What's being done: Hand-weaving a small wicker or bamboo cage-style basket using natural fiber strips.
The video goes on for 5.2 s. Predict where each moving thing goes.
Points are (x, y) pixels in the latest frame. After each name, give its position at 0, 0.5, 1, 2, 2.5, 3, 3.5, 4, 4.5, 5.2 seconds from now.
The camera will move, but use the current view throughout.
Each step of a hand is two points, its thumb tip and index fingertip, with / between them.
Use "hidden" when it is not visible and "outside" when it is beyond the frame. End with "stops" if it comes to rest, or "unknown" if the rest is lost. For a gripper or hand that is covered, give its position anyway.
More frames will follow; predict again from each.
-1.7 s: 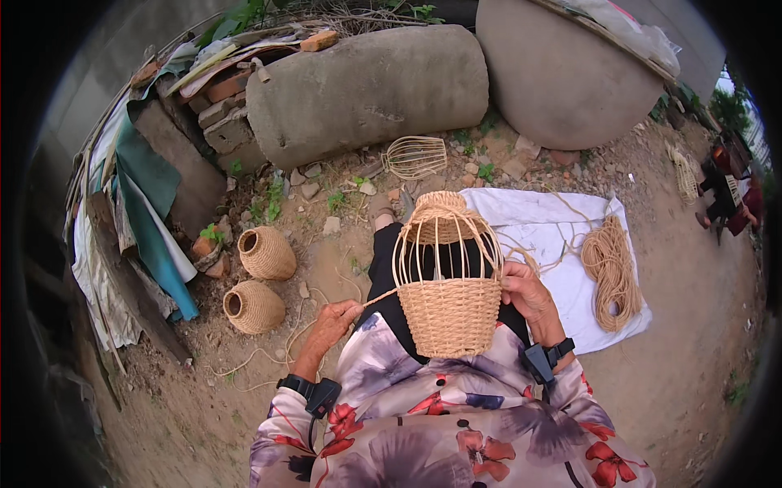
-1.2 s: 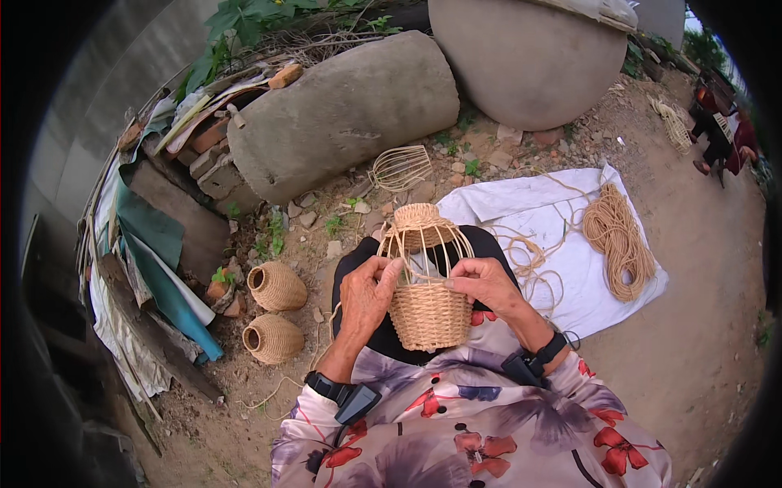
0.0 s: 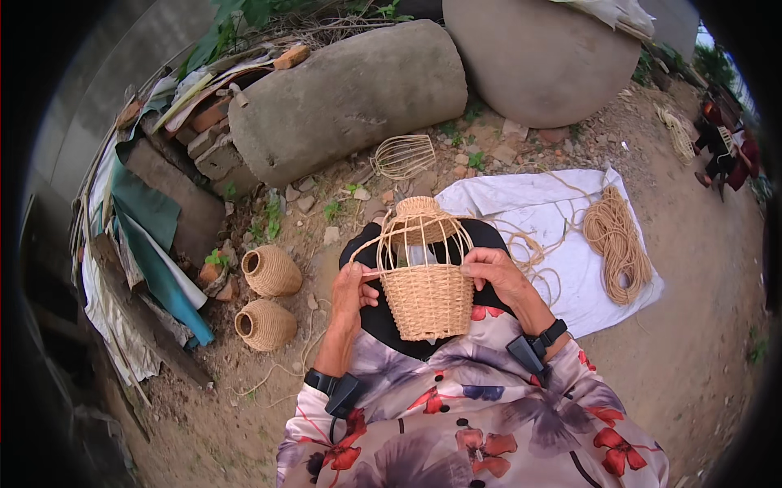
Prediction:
tan weaving cord: (364, 259) (370, 269) (408, 221) (337, 282) (350, 211) (368, 245) (365, 221) (387, 245) (386, 249) (388, 257)
left hand: (363, 262)/(375, 271) (397, 244)/(404, 255) (403, 218)/(398, 219) (294, 277)/(304, 279) (349, 214)/(344, 207) (387, 255)/(382, 245) (400, 253)/(386, 222) (382, 257)/(376, 258) (397, 257)/(393, 265) (374, 258)/(372, 257)
right hand: (463, 268)/(465, 271) (451, 270)/(442, 252) (419, 288)/(420, 268) (407, 288)/(396, 269) (401, 290)/(405, 276) (398, 289)/(405, 276) (404, 288)/(407, 275) (444, 279)/(444, 265) (460, 270)/(459, 256) (428, 286)/(417, 267)

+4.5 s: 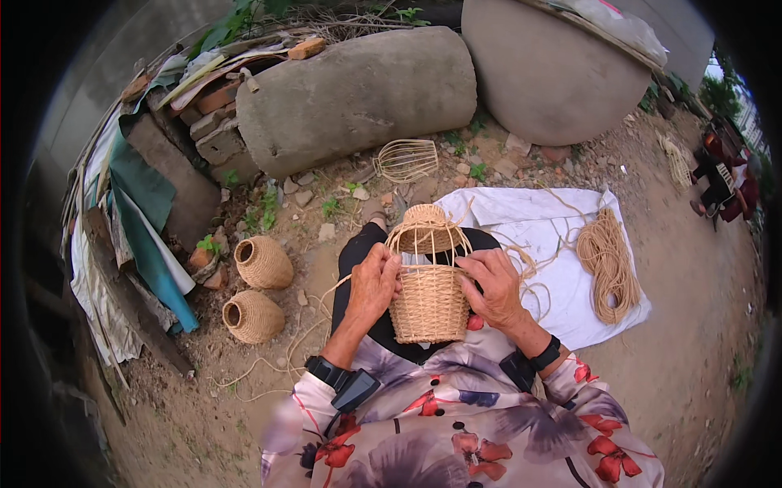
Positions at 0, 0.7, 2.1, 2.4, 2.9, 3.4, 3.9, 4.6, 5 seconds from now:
tan weaving cord: (389, 250) (391, 258) (390, 251) (367, 258) (396, 224) (356, 250) (380, 255) (359, 258) (380, 268)
left hand: (399, 259)/(394, 267) (377, 258)/(374, 257) (389, 265)/(381, 248) (365, 268)/(362, 273) (400, 243)/(396, 239) (336, 284)/(333, 273) (369, 267)/(369, 263) (343, 269)/(339, 271) (365, 267)/(365, 258)
right hand: (461, 278)/(462, 263) (429, 291)/(420, 271) (420, 278)/(424, 272) (439, 276)/(444, 275) (446, 271)/(452, 271) (452, 268)/(456, 269) (448, 269)/(448, 262) (450, 271)/(454, 269) unknown

